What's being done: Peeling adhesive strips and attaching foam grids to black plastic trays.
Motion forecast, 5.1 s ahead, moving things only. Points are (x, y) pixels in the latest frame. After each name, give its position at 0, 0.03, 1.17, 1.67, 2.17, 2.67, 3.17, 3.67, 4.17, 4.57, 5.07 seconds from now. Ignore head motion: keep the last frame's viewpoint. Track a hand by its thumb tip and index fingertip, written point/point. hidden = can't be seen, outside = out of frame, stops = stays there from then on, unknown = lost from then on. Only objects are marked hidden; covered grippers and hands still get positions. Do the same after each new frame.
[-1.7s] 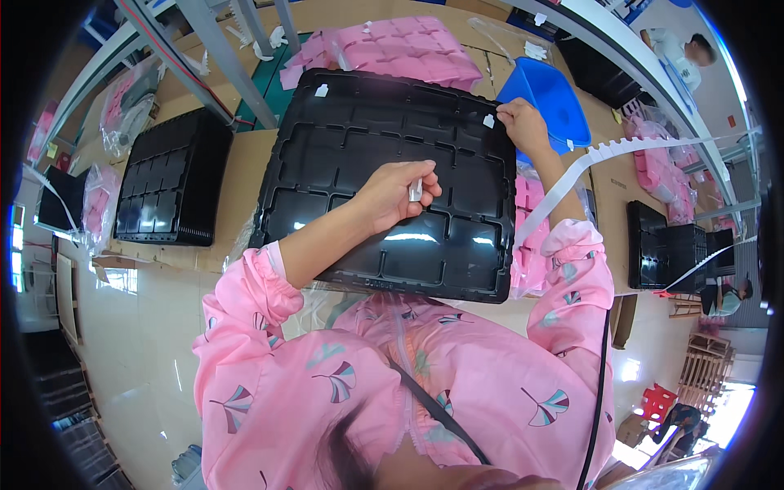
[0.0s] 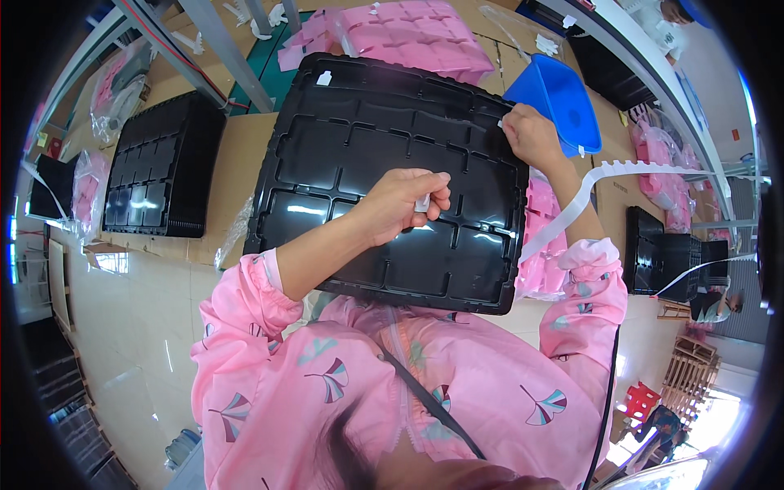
pink foam grid sheet: (543, 235) (543, 235) (543, 235) (543, 235) (543, 235) (543, 235) (543, 235) (543, 235) (543, 235) (526, 228) (549, 236)
small white adhesive backing piece: (325, 78) (325, 78) hidden (327, 80) (327, 80) (328, 79) (345, 77) (580, 107) hidden hidden hidden
left hand: (445, 176)/(442, 195) (445, 176)/(442, 195) (341, 69)/(336, 73) (325, 71)/(327, 67) (326, 72)/(321, 73) (322, 78)/(317, 78) (330, 75)/(327, 74) (568, 101)/(562, 100) (572, 104)/(567, 106) (572, 153)/(569, 154) (571, 179)/(553, 176)
right hand: (508, 125)/(511, 127) (508, 126)/(511, 128) (488, 185)/(487, 179) (489, 186)/(489, 179) unknown

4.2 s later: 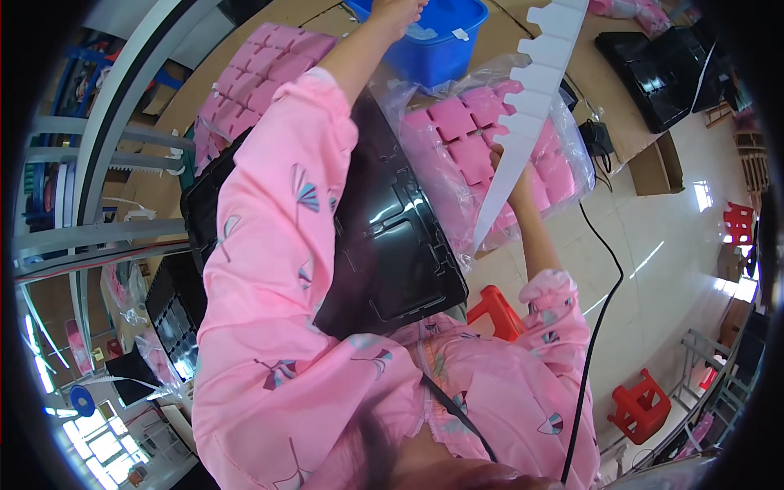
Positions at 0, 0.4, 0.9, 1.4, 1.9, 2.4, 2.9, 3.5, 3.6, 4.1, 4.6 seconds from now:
pink foam grid sheet: (488, 154) (491, 153) (493, 164) (477, 160) (328, 178) (279, 209) (260, 238) (278, 209) (277, 206) (273, 220) (284, 226)
long white notched tape strip: (534, 98) (534, 98) (534, 98) (534, 98) (534, 98) (436, 45) (339, 119) (526, 37) (553, 47) (538, 78) (538, 78)
left hand: outside/(424, 4) (431, 57)/(438, 58) (449, 88)/(447, 93) (459, 100)/(450, 107) (277, 136)/(322, 119) (252, 232)/(225, 198) (252, 238)/(228, 210) (253, 243)/(231, 213) (253, 244)/(231, 215) (254, 247)/(234, 216) (238, 265)/(225, 231)
right hand: (490, 157)/(494, 152) (477, 159)/(481, 157) (508, 119)/(507, 124) (515, 89)/(509, 87) (390, 82)/(388, 83) (410, 144)/(418, 110) (382, 176)/(373, 118) (488, 134)/(542, 80) (511, 133)/(587, 94) (367, 172)/(355, 107) (412, 194)/(401, 165)

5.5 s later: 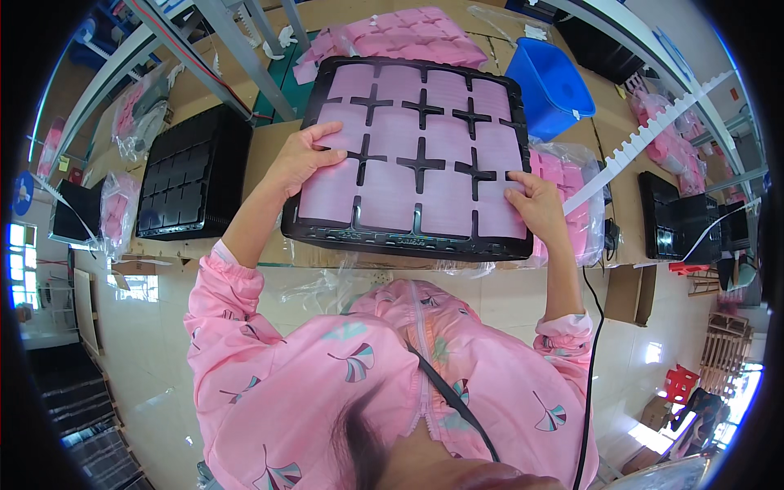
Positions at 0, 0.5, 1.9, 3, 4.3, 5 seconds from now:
left hand: (344, 155)/(341, 127) (345, 152)/(338, 124) (382, 116)/(370, 89) (376, 105)/(348, 75) (385, 106)/(355, 68) (355, 250)/(347, 192)
right hand: (509, 194)/(510, 178) (508, 194)/(510, 178) (453, 113)/(471, 94) (475, 108)/(503, 95) (462, 104)/(492, 90) (485, 245)/(496, 208)

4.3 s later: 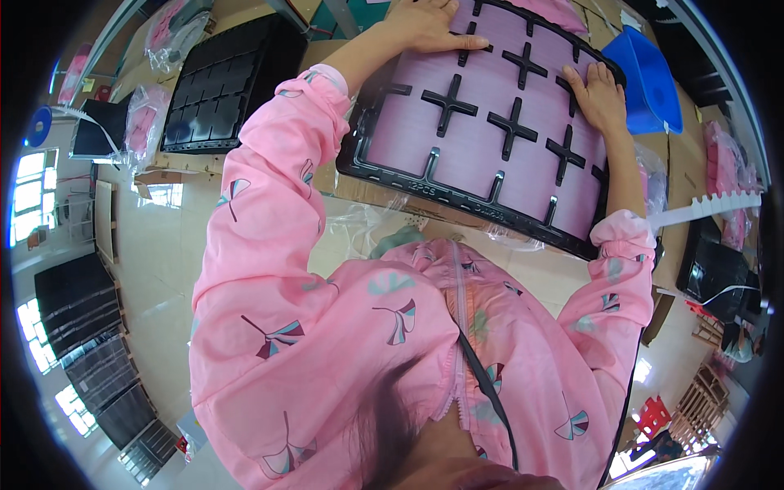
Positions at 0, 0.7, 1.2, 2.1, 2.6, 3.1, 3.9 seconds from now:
left hand: (481, 51)/(449, 1) (420, 206)/(423, 137) (404, 235)/(404, 161) (390, 236)/(397, 161) (407, 231)/(412, 146) (411, 219)/(404, 130) (461, 232)/(475, 185)
right hand: (562, 75)/(592, 70) (555, 236)/(575, 200) (550, 262)/(567, 231) (566, 262)/(574, 236) (556, 243)/(558, 215) (561, 245)/(564, 220) (593, 214)/(609, 194)

